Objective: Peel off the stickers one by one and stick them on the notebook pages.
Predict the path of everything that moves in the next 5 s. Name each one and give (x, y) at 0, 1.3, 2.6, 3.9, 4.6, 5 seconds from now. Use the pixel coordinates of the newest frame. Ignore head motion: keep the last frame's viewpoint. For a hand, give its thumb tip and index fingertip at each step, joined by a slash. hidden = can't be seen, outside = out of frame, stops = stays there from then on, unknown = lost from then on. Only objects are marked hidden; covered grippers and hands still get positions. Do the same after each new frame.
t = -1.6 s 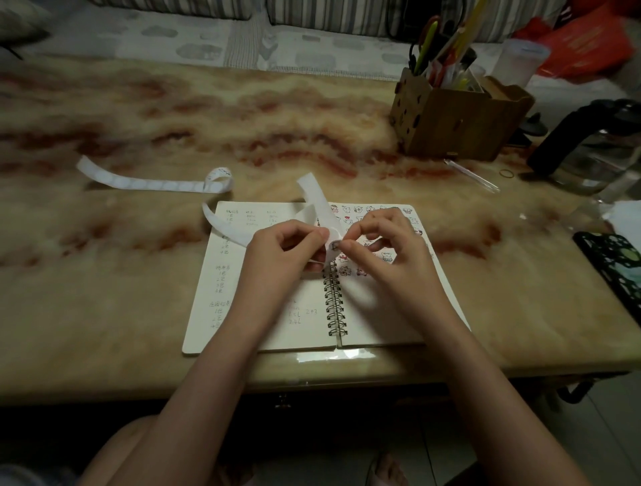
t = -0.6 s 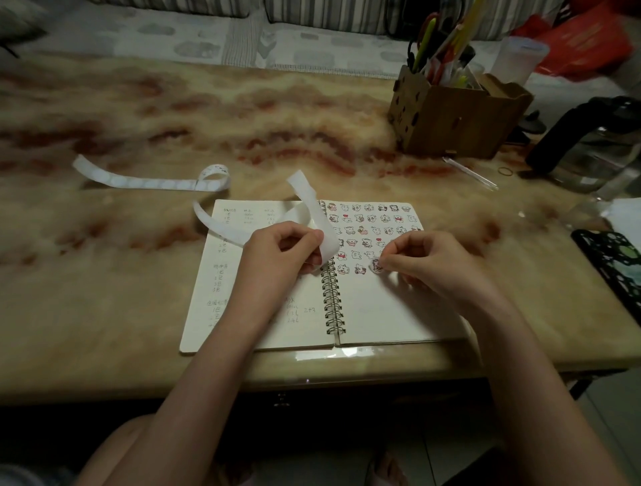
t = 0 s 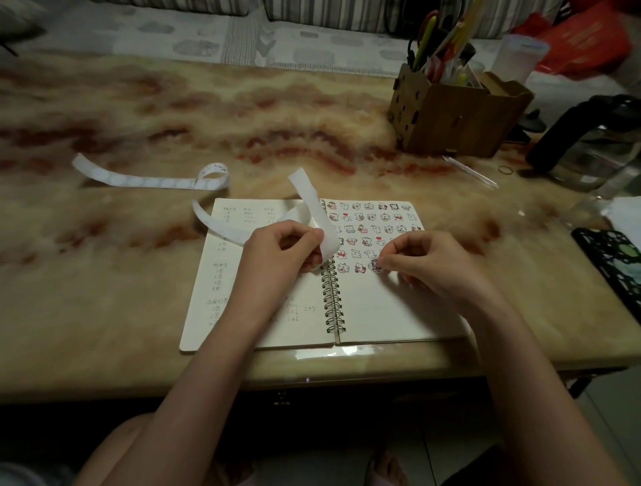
left hand: (317, 231)/(323, 241) (318, 231)/(324, 243) (319, 233)/(324, 245) (313, 217)/(318, 225) (316, 213)/(324, 229) (331, 231)/(337, 238)
right hand: (378, 261)/(379, 261) (375, 265)/(377, 264) (367, 262)/(384, 254) (384, 243)/(384, 240) (337, 242)/(339, 236) (340, 238)/(342, 235)

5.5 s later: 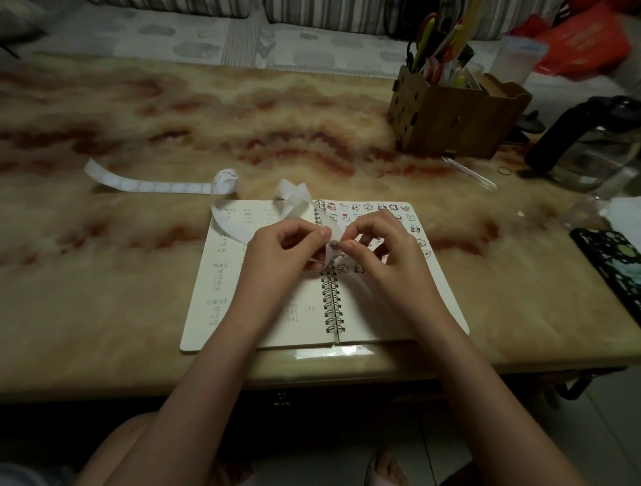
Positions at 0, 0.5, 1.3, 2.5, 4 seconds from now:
small cartoon sticker: (335, 246) (386, 253) (390, 267) stops
right hand: (339, 242)/(342, 243) (390, 249)/(388, 251) (394, 261)/(394, 263) (393, 264)/(391, 265) (383, 266)/(396, 253)

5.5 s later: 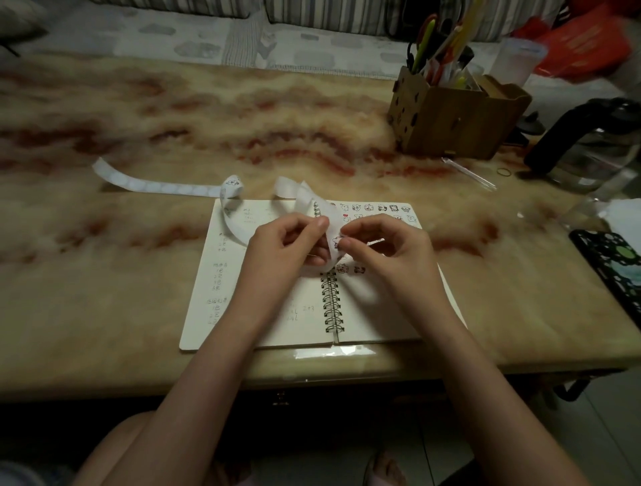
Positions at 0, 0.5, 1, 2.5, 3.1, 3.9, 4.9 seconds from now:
small cartoon sticker: (337, 243) (340, 244) (345, 242) (405, 268) stops
left hand: (323, 221)/(331, 234) (333, 232)/(338, 238) (320, 229)/(327, 239) (318, 231)/(326, 242) (317, 231)/(326, 240) (319, 232)/(327, 240) (316, 223)/(323, 230)
right hand: (338, 245)/(342, 233) (342, 243)/(347, 238) (345, 242)/(352, 240) (405, 261)/(406, 266) (404, 263)/(404, 265) (401, 264)/(419, 251) (405, 257)/(414, 253)

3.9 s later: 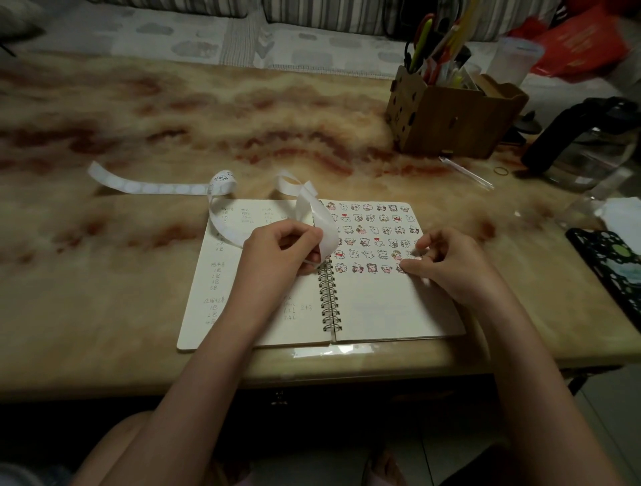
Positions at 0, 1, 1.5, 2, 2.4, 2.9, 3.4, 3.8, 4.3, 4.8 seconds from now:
long white sticker backing strip: (224, 228) (226, 228) (236, 229) (243, 229) (243, 230) (230, 233) stops
small cartoon sticker: hidden (328, 250) (332, 245) (339, 245) (339, 247) (371, 242) (417, 265) stops
left hand: (316, 231)/(325, 239) (314, 222)/(320, 229) (316, 217)/(321, 222) (330, 229)/(337, 238) (331, 230)/(336, 240) (321, 230)/(328, 240) stops
right hand: (399, 263)/(416, 250) (403, 256)/(411, 251) (334, 247)/(341, 237) (341, 245)/(343, 235) (341, 247)/(343, 244) (374, 241)/(375, 239) (419, 259)/(419, 261) stops

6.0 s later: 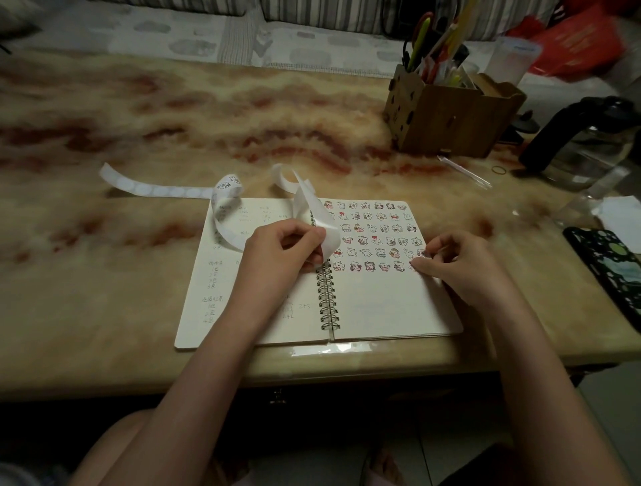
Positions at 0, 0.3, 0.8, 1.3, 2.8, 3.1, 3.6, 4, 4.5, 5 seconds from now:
long white sticker backing strip: (227, 234) (228, 234) (227, 234) (237, 230) (248, 228) (247, 228) (247, 228) (239, 231) stops
small cartoon sticker: hidden hidden hidden (334, 250) (341, 247) (341, 248) (352, 238) (426, 250) (429, 265) (430, 265)
left hand: (320, 229)/(327, 242) (319, 230)/(325, 242) (319, 230)/(325, 240) (316, 218)/(323, 227) (332, 230)/(340, 235) (332, 231)/(336, 238) (326, 230)/(330, 239) stops
right hand: (410, 263)/(426, 255) (413, 254)/(421, 256) (405, 258)/(421, 258) (392, 222)/(394, 221) (342, 245)/(344, 237) (342, 247)/(345, 244) (354, 236)/(359, 237) (428, 246)/(429, 250) (431, 258)/(431, 261) (430, 259)/(431, 262)

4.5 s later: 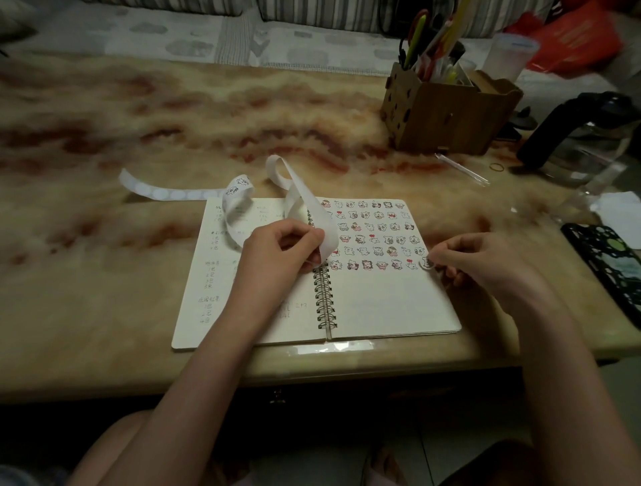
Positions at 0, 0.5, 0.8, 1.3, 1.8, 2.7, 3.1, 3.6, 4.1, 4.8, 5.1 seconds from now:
long white sticker backing strip: (234, 231) (234, 232) (234, 232) (234, 232) (233, 232) (232, 232) (239, 229) (242, 227) (242, 215) (243, 220) (243, 221)
left hand: (319, 231)/(324, 241) (319, 231)/(325, 239) (320, 231)/(325, 240) (320, 232)/(326, 240) (319, 231)/(325, 240) (320, 232)/(325, 241) (318, 224)/(323, 233) (322, 222)/(327, 227) (312, 211)/(321, 217) (328, 229)/(331, 234) (326, 228)/(330, 235)
right hand: (429, 256)/(428, 259) (427, 257)/(429, 260) (428, 257)/(429, 261) (424, 261)/(428, 262) (424, 261)/(436, 257) (427, 262)/(432, 256) (373, 227)/(377, 226) (336, 245)/(338, 235) (334, 247)/(338, 237) (338, 241)/(338, 232) (339, 243)/(338, 237)

